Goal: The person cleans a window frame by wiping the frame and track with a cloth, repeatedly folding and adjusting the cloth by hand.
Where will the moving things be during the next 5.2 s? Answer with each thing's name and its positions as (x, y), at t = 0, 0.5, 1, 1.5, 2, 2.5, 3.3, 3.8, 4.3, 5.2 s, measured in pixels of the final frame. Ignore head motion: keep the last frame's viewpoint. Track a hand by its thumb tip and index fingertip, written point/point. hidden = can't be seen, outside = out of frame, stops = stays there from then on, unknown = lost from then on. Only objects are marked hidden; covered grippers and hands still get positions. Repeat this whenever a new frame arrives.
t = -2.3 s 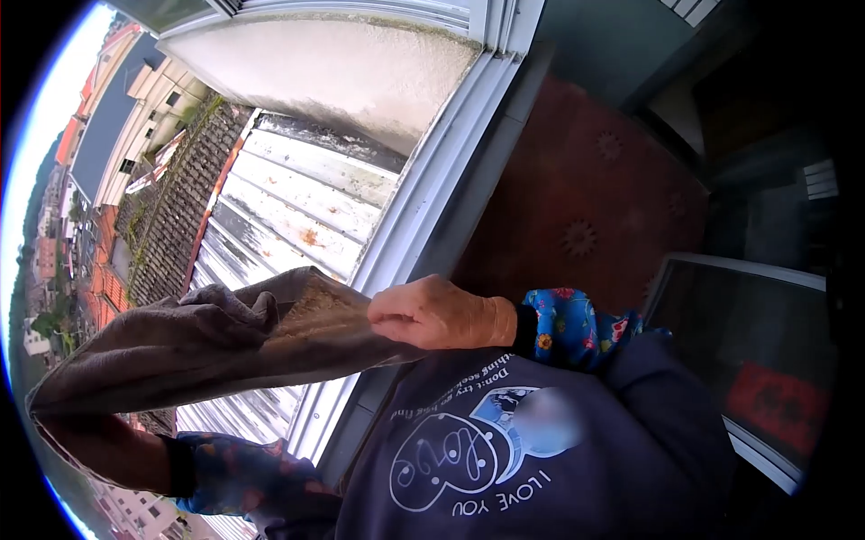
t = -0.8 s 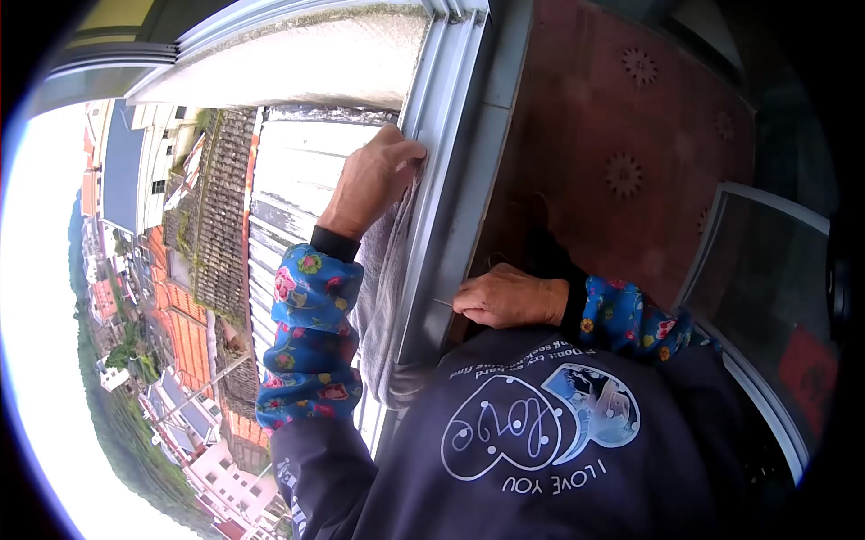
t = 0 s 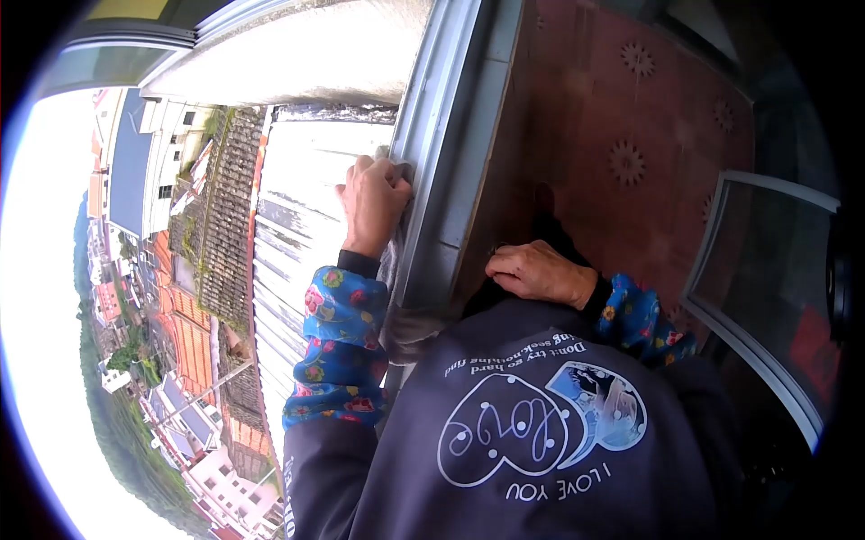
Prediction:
grey cleaning cloth: (400, 290) (393, 279) (362, 198) (367, 190) (371, 186) (384, 175) (380, 227) (425, 318) (393, 316) (421, 327)
left hand: (397, 181)/(391, 179) (379, 207)/(376, 199) (414, 134)/(417, 124) (428, 123)/(424, 112) (422, 145)/(416, 139) (448, 103)/(445, 98) (447, 201)/(438, 194) (427, 276)/(425, 270) (379, 280)/(373, 269) (426, 287)/(427, 278)
right hand: (497, 279)/(496, 276) (513, 269)/(510, 265) (523, 250)/(520, 246) (523, 252)/(517, 247) (532, 257)/(533, 257) (542, 254)/(541, 252) (545, 279)/(544, 275) (545, 290)/(543, 286) (567, 305)/(567, 300) (567, 293)/(564, 289)

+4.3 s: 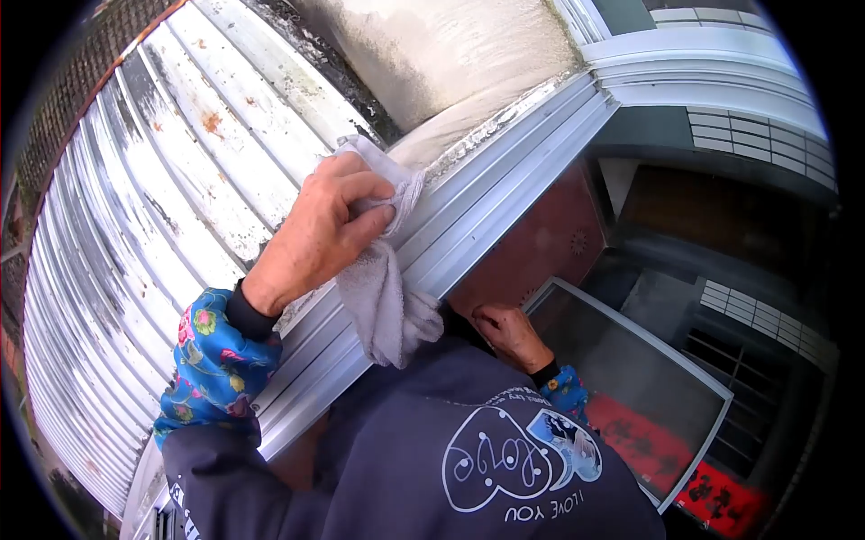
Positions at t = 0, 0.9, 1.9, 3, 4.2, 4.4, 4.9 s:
grey cleaning cloth: (378, 270) (389, 296) (384, 172) (406, 156) (474, 92) (480, 207) (425, 94)
left hand: (384, 217)/(385, 199) (416, 253)/(428, 244) (492, 181)/(489, 138) (505, 172)/(508, 122) (571, 108)/(558, 77) (541, 130)/(524, 93) (496, 152)/(485, 95)
right hand: (481, 321)/(478, 316) (483, 311)/(477, 306) (596, 110)/(605, 120) (590, 118)/(600, 114) (593, 117)/(604, 115) (591, 118)/(602, 116) (607, 119)/(614, 109)

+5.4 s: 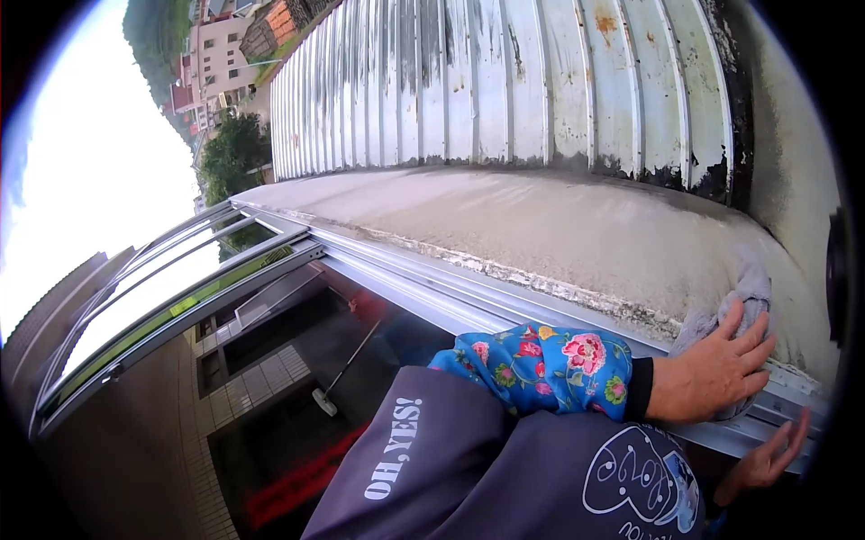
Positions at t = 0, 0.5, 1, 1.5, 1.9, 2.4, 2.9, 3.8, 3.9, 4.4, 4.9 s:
grey cleaning cloth: (723, 313) (739, 307) (628, 354) (529, 364) (497, 399) (570, 392) (579, 372) (569, 383) (583, 389) (580, 326) (573, 324)
left hand: (734, 400)/(758, 373) (710, 401)/(757, 380) (619, 301)/(643, 279) (416, 341)/(470, 288) (409, 397)/(448, 357) (519, 414)/(544, 402) (524, 406)/(547, 395) (526, 389)/(529, 375) (556, 391)/(568, 399) (599, 405)/(639, 413) (602, 413)/(620, 394)
right hand: (791, 424)/(807, 408) (791, 426)/(804, 412) (784, 434)/(794, 426) (628, 431)/(643, 428) (608, 449)/(614, 452) (648, 427)/(658, 430) (623, 386)/(646, 390) (635, 426)/(649, 429) (642, 413)/(649, 417) (681, 424)/(688, 427) (648, 428)/(662, 432)

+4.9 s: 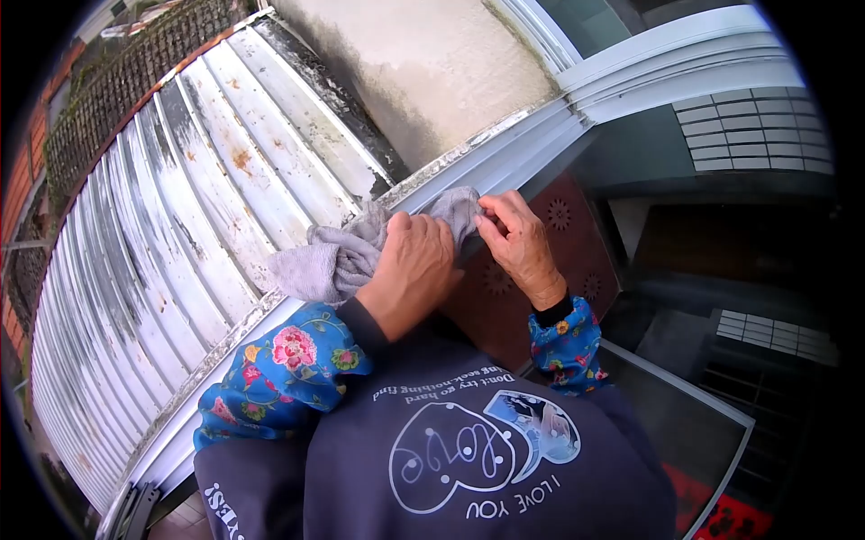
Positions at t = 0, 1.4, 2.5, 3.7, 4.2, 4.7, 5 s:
grey cleaning cloth: (354, 254) (357, 276) (476, 200) (529, 163) (495, 110) (243, 210) (146, 181)
left hand: (453, 272)/(437, 240) (356, 267)/(356, 235) (485, 170)/(483, 147) (537, 132)/(534, 118) (506, 51)/(508, 56) (165, 182)/(169, 160) (54, 204)/(62, 161)
right hand: (479, 221)/(484, 204) (526, 218)/(527, 211) (589, 133)/(589, 125) (592, 128)/(589, 123) (574, 124)/(573, 116) (560, 127)/(558, 120) (479, 133)/(474, 127)

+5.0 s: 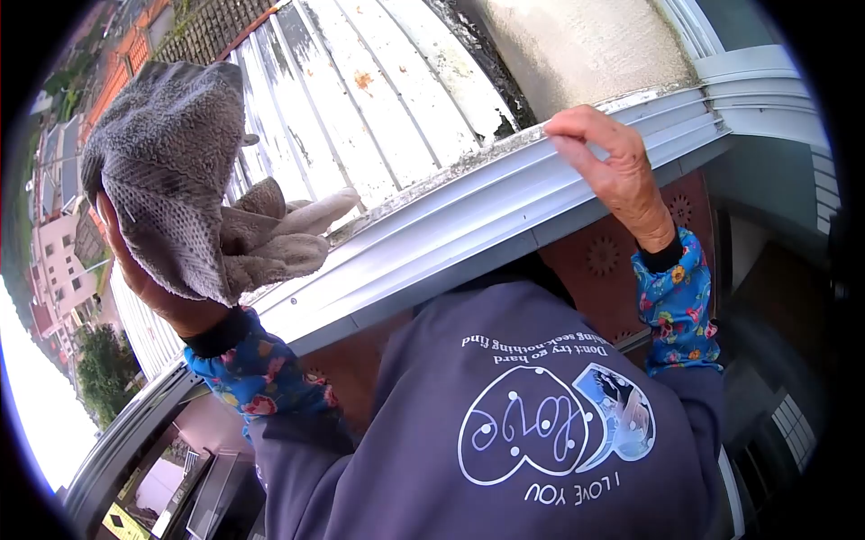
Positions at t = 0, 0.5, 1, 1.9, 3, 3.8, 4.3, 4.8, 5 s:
grey cleaning cloth: (189, 182) (184, 264) (253, 313) (402, 193) (269, 320) (329, 283) (383, 256) (458, 213) (497, 196)
left hand: (107, 228)/(111, 181) (119, 288)/(72, 278) (168, 323)/(166, 290) (310, 203)/(319, 176) (240, 334)/(219, 327) (308, 314)/(306, 307) (367, 290)/(370, 280) (446, 257)/(454, 244) (489, 237)/(498, 223)
right hand: (559, 140)/(554, 132) (354, 183)/(344, 177) (336, 343)/(318, 326) (554, 213)/(548, 197) (272, 341)/(255, 322) (410, 226)/(408, 206) (651, 246)/(645, 239) (671, 181)/(666, 176) (670, 179)/(667, 179)

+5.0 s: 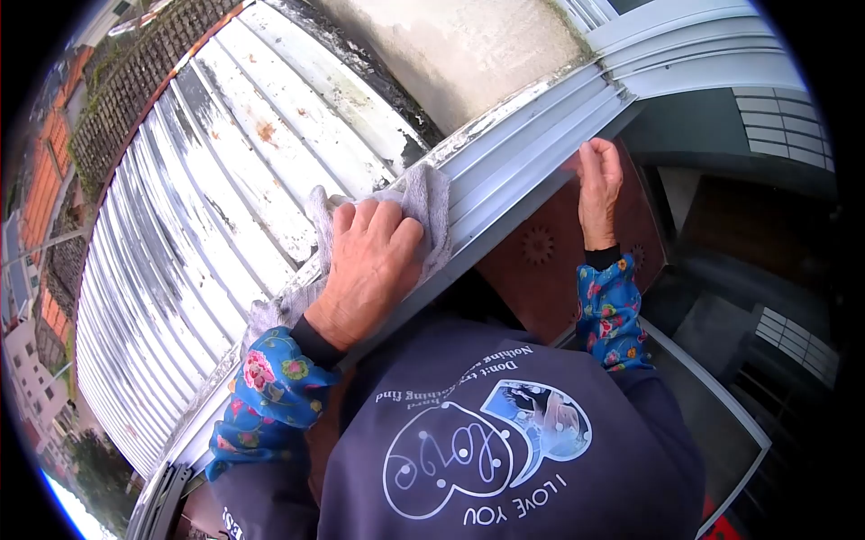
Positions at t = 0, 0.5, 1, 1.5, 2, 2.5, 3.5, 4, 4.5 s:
grey cleaning cloth: (406, 213) (466, 164) (417, 179) (467, 130) (511, 143) (519, 147) (520, 148) (407, 210) (324, 286)
left hand: (409, 257)/(413, 241) (471, 208)/(474, 189) (401, 179)/(384, 175) (488, 202)/(523, 162) (546, 126)/(544, 102) (545, 117)/(540, 79) (549, 113)/(534, 69) (420, 216)/(403, 162) (326, 306)/(315, 250)
right hand: (585, 143)/(581, 144) (583, 150)/(582, 150) (552, 172)/(548, 158) (616, 154)/(612, 145) (621, 169)/(618, 161) (634, 188)/(631, 179) (623, 176)/(621, 166) (595, 198)/(593, 187) (529, 201)/(526, 189)

